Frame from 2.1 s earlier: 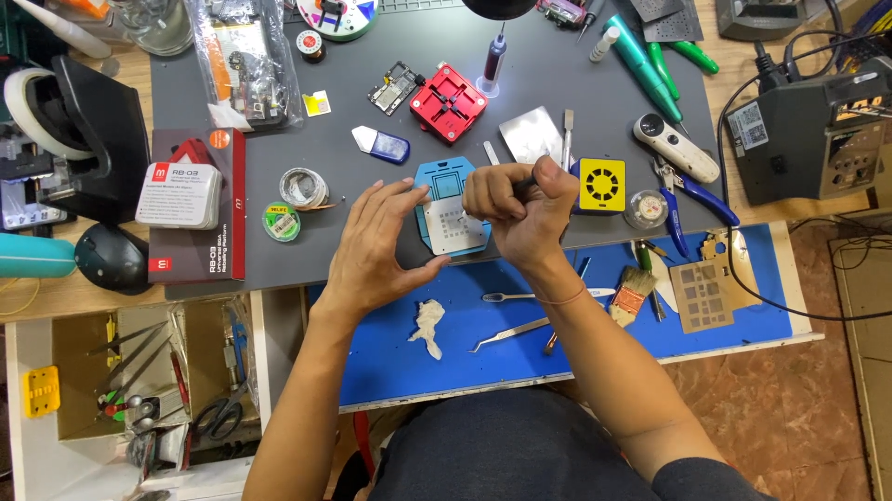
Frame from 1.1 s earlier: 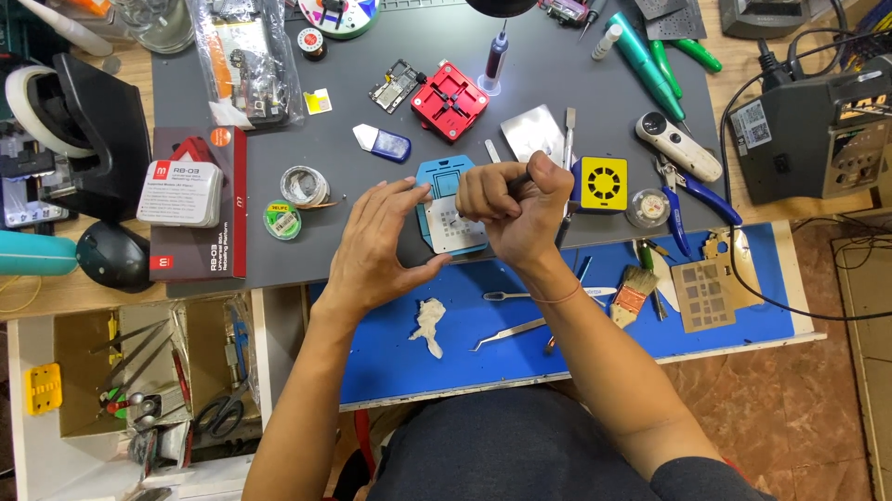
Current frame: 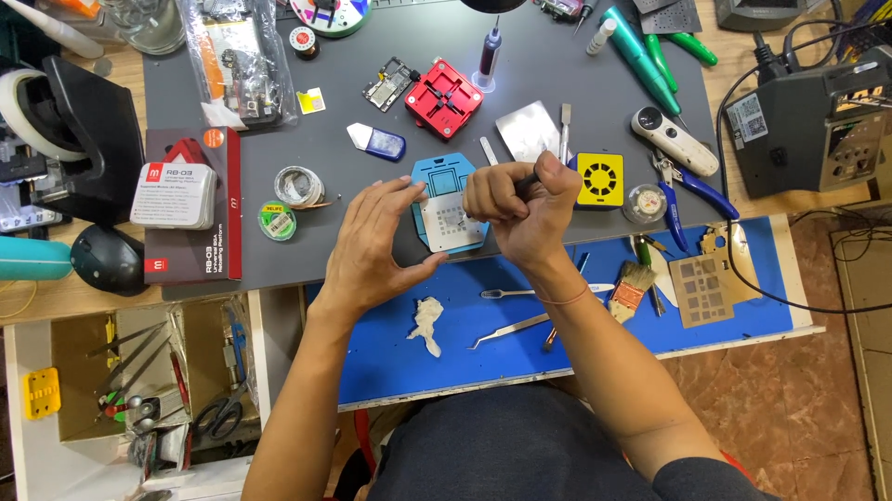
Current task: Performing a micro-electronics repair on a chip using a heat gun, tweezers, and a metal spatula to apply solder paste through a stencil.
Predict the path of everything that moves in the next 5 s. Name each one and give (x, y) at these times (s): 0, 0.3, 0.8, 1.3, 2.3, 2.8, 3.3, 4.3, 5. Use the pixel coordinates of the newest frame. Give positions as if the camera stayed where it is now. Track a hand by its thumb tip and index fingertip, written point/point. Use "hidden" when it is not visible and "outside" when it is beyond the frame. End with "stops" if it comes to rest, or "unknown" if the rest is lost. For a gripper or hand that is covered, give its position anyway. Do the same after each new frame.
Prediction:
purple flux syringe with dark plunger: (524, 182) (523, 179) (514, 179) (519, 182) (493, 363) stops
black and teal heat gun: hidden hidden hidden hidden outside outside (857, 105) (613, 235) (587, 217)
left hand: (443, 254)/(425, 186) (442, 254)/(425, 187) (443, 252)/(424, 185) (433, 242)/(418, 185) (459, 266)/(427, 168) (461, 263)/(430, 154) (455, 260)/(424, 159) (449, 264)/(417, 164) (405, 229)/(401, 167)
right hand: (550, 153)/(525, 213) (549, 148)/(523, 207) (539, 147)/(514, 206) (546, 151)/(520, 210) (834, 44)/(860, 25) unknown

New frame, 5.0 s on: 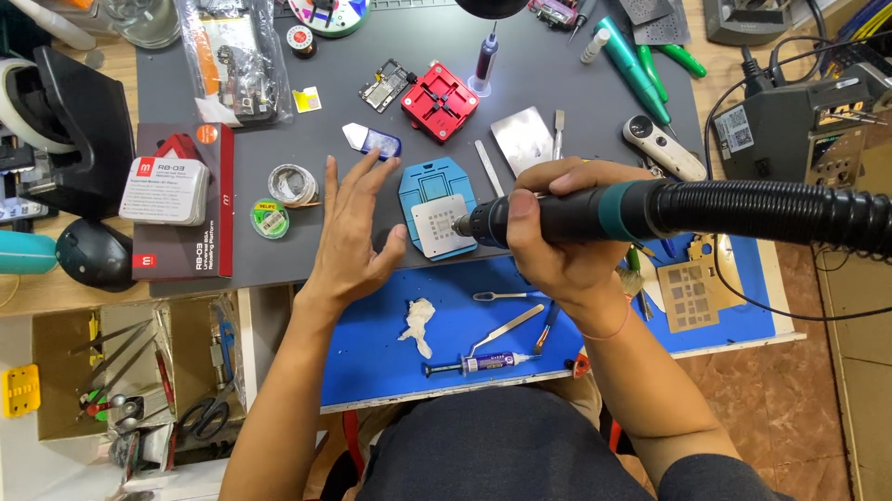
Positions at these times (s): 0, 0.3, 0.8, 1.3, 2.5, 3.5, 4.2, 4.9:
black and teal heat gun: (583, 216) (579, 211) (573, 206) (568, 204) (572, 203) (594, 231) (588, 227) (590, 234)
left hand: (400, 227)/(397, 165) (385, 218)/(389, 165) (377, 213)/(383, 164) (373, 212)/(380, 164) (445, 263)/(416, 162) (441, 264)/(423, 176) (445, 267)/(421, 163) (440, 266)/(424, 178)
right hand: (518, 195)/(573, 181) (520, 188)/(576, 177) (515, 186)/(568, 174) (510, 185)/(562, 170) (504, 187)/(549, 175) (529, 208)/(575, 193) stops

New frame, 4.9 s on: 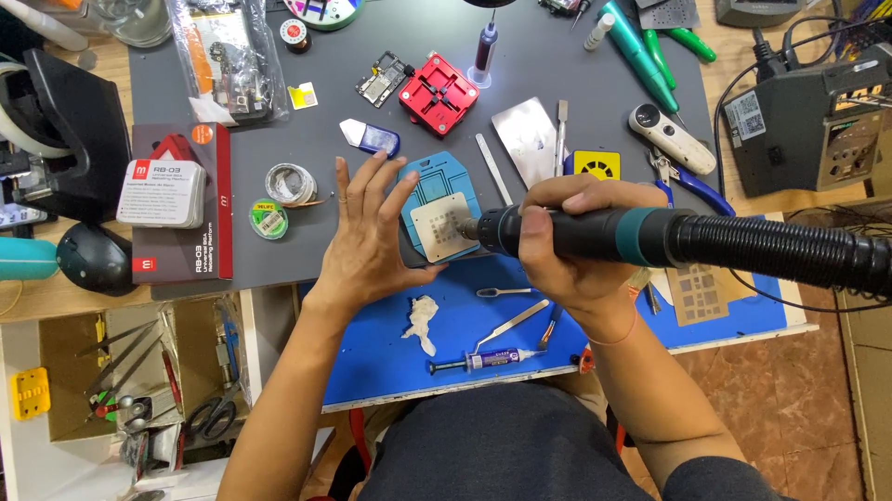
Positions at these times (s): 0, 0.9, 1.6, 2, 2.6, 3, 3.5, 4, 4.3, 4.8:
black and teal heat gun: (592, 234) (590, 234) (590, 231) (586, 231) (583, 231) (579, 231) (579, 231) (574, 231) stops
right hand: (519, 210)/(573, 195) (515, 209)/(568, 194) (517, 206)/(568, 192) (514, 207)/(566, 192) (511, 207)/(565, 193) (507, 206)/(560, 193) (503, 209)/(559, 190) (499, 212)/(554, 192) (498, 211)/(550, 193) (495, 210)/(546, 193)

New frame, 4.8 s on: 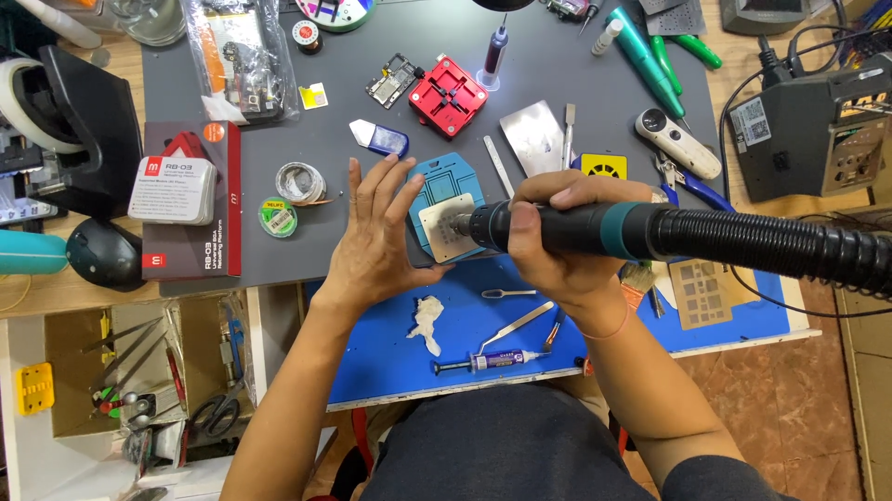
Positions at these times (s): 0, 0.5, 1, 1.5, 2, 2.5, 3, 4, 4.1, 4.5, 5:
black and teal heat gun: (578, 228) (576, 228) (576, 228) (576, 227) (570, 224) (567, 223) (562, 222) (540, 221) (532, 220) (527, 211) (543, 203)
left hand: (448, 261)/(425, 179) (447, 262)/(425, 178) (446, 262)/(425, 178) (446, 262)/(423, 176) (448, 262)/(424, 175) (448, 261)/(424, 174) (448, 261)/(423, 173) (449, 264)/(423, 165) (449, 264)/(423, 163) (456, 269)/(423, 163) (397, 221)/(380, 155)
right hand: (506, 209)/(557, 192) (502, 209)/(551, 189) (504, 211)/(551, 191) (506, 210)/(553, 192) (502, 205)/(551, 189) (498, 205)/(547, 189) (493, 205)/(538, 189) (478, 203)/(520, 190) (472, 200)/(513, 187) (473, 192)/(512, 182) (487, 186)/(525, 180)

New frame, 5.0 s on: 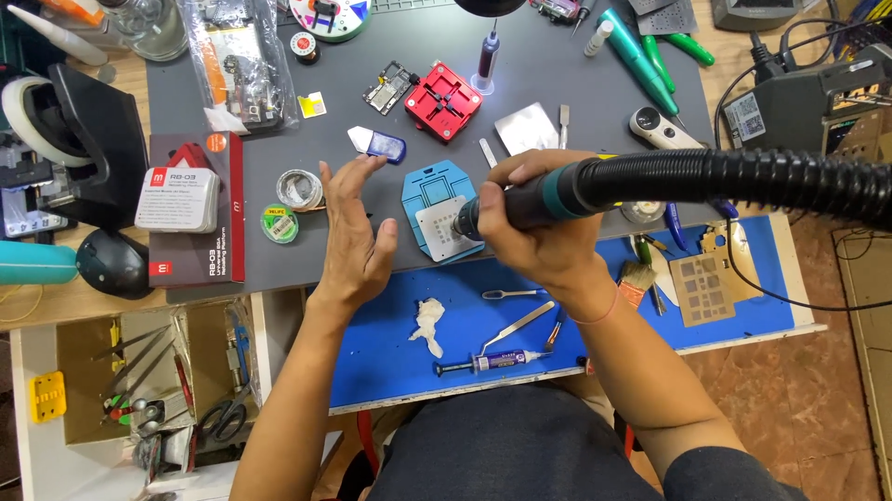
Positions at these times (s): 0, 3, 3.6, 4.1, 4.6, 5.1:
blue octagonal reballing platform: (440, 210) (454, 199) (458, 203) (458, 209) (458, 218) (457, 222)
dark-handled double-ended spatula: hidden (556, 233) (556, 233) (556, 232) (556, 237) (606, 261)
left hand: (394, 223)/(376, 159) (454, 259)/(425, 192) (452, 262)/(425, 202) (455, 257)/(426, 199) (456, 264)/(422, 180) (457, 269)/(425, 175)

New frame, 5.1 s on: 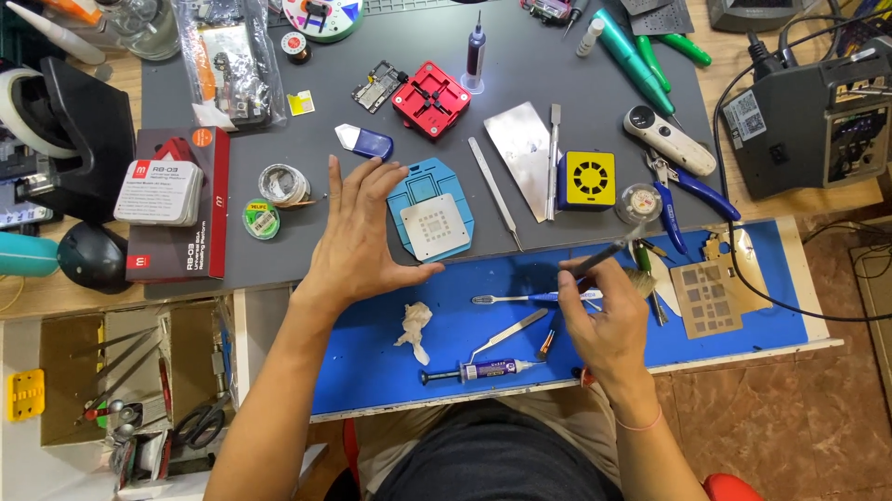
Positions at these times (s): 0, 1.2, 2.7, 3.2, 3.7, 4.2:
dark-handled double-ended spatula: (596, 259) (555, 265) (532, 264) (534, 259) (569, 278) (561, 268)
left hand: (442, 269)/(407, 168) (397, 224)/(398, 197) (418, 244)/(408, 200) (416, 241)/(408, 197) (429, 262)/(417, 200) (429, 262)/(417, 200)
right hand: (564, 272)/(562, 262) (565, 283)/(560, 266) (534, 270)/(523, 257) (542, 267)/(528, 247) (551, 279)/(580, 270) (543, 268)/(572, 257)

